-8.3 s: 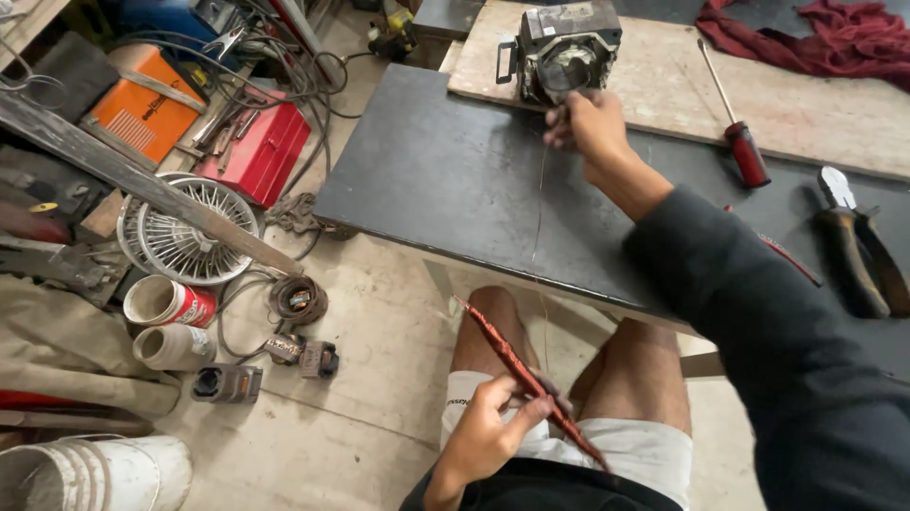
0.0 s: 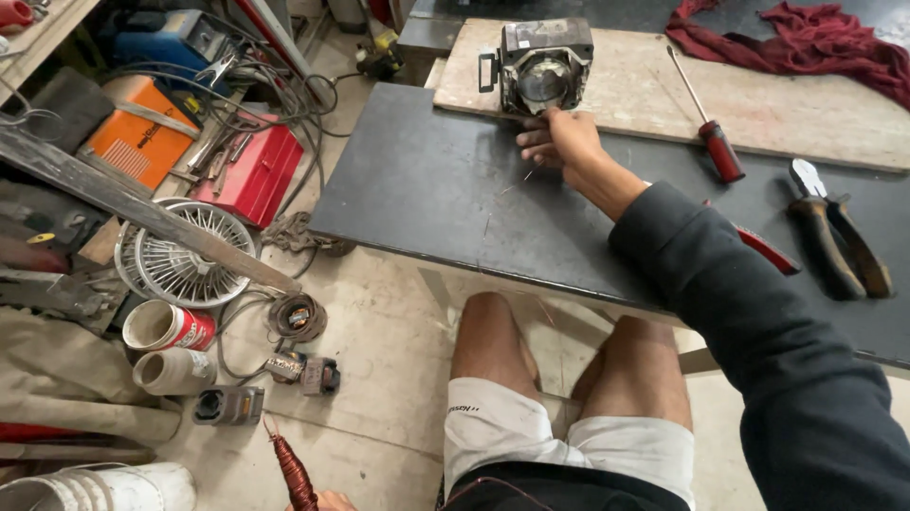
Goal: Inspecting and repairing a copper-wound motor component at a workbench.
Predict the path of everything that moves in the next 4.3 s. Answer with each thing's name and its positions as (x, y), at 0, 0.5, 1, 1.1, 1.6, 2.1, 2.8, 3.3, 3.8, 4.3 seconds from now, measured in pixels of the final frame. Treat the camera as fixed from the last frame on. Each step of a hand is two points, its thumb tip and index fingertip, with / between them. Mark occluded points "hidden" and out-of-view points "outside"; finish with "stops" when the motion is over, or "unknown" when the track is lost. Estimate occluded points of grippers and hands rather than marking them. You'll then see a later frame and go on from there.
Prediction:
long wound bundle of copper wire: hidden hidden (318, 494) (317, 497) (349, 458) (548, 440) (585, 499) (585, 501) (604, 481) (599, 488)
right hand: (550, 114)/(533, 127) (559, 108)/(546, 136) (493, 275)/(513, 287) (492, 268)/(512, 292) (582, 300)/(588, 281) outside/(633, 471) outside outside outside outside

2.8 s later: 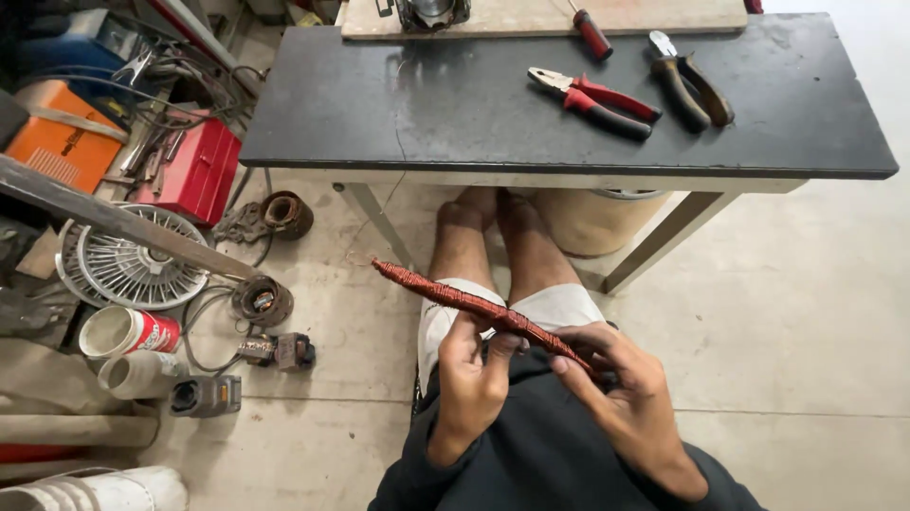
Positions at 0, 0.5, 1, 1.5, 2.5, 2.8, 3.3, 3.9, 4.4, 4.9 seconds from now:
long wound bundle of copper wire: (492, 314) (490, 313) (508, 300) (506, 307) (509, 302) (510, 306) (514, 303) (527, 296) (520, 303) (518, 304)
left hand: (517, 335)/(511, 318) (520, 345)/(528, 290) (525, 344)/(540, 337) (532, 341)/(531, 322) (525, 343)/(546, 332) (523, 340)/(532, 329) (530, 331)/(524, 326) (525, 330)/(528, 316) (528, 332)/(555, 329) (544, 337)/(535, 330)
right hand: (556, 369)/(557, 338) (564, 371)/(539, 357) (565, 362)/(555, 392) (555, 375)/(555, 340) (561, 372)/(561, 395) (560, 351)/(518, 348) (546, 377)/(531, 347) (564, 362)/(529, 364) (563, 358)/(570, 391) (554, 356)/(528, 354)

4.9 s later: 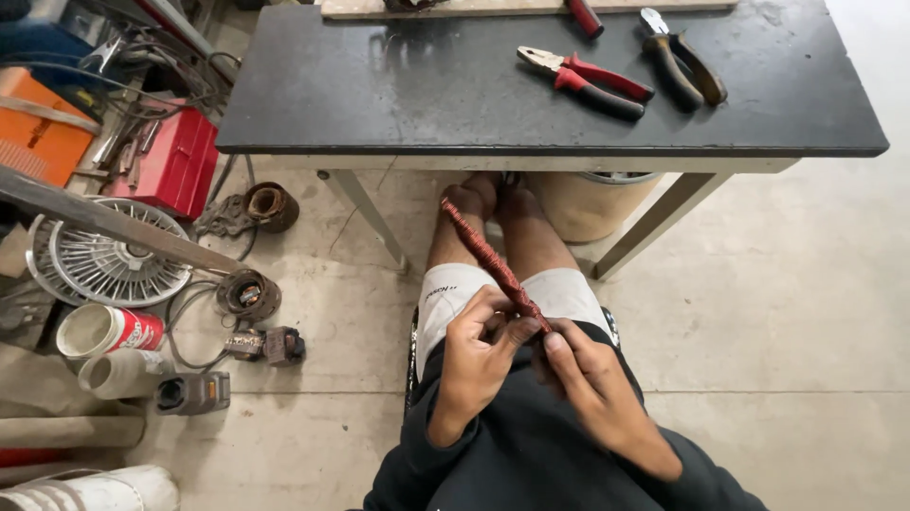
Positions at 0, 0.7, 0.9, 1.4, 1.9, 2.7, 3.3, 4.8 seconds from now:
left hand: (541, 322)/(531, 315) (531, 327)/(549, 326) (529, 323)/(537, 316) (533, 327)/(530, 315) (529, 329)/(543, 322) (532, 325)/(528, 316) (529, 324)/(550, 303) (531, 325)/(533, 308)
right hand: (550, 341)/(524, 340) (546, 340)/(567, 365) (553, 320)/(531, 361) (539, 347)/(525, 332) (563, 342)/(561, 368) (548, 341)/(527, 332) (557, 338)/(562, 366) (566, 328)/(535, 350)

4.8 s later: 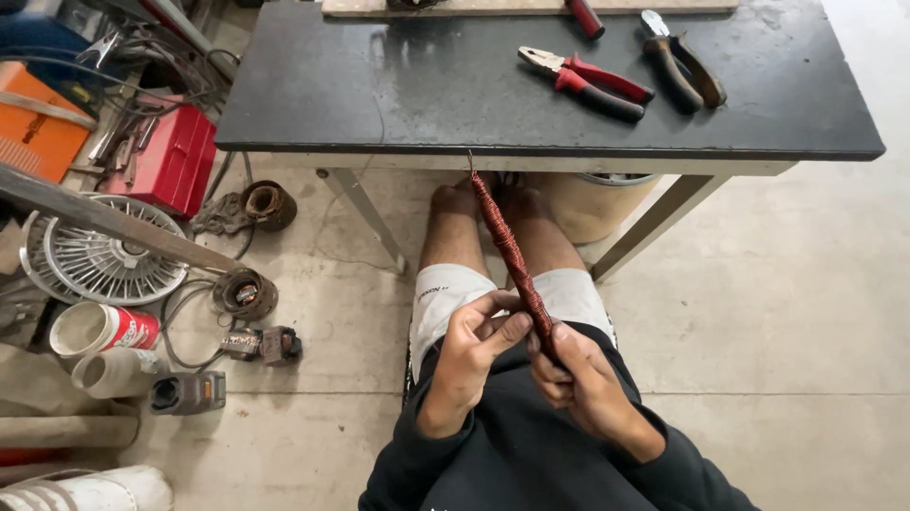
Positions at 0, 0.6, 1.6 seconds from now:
long wound bundle of copper wire: (526, 287) (533, 287) (503, 289)
left hand: (528, 325)/(530, 308) (533, 331)/(520, 333) (513, 328)/(531, 313)
right hand: (563, 328)/(532, 350) (574, 334)/(541, 353) (548, 344)/(528, 368)

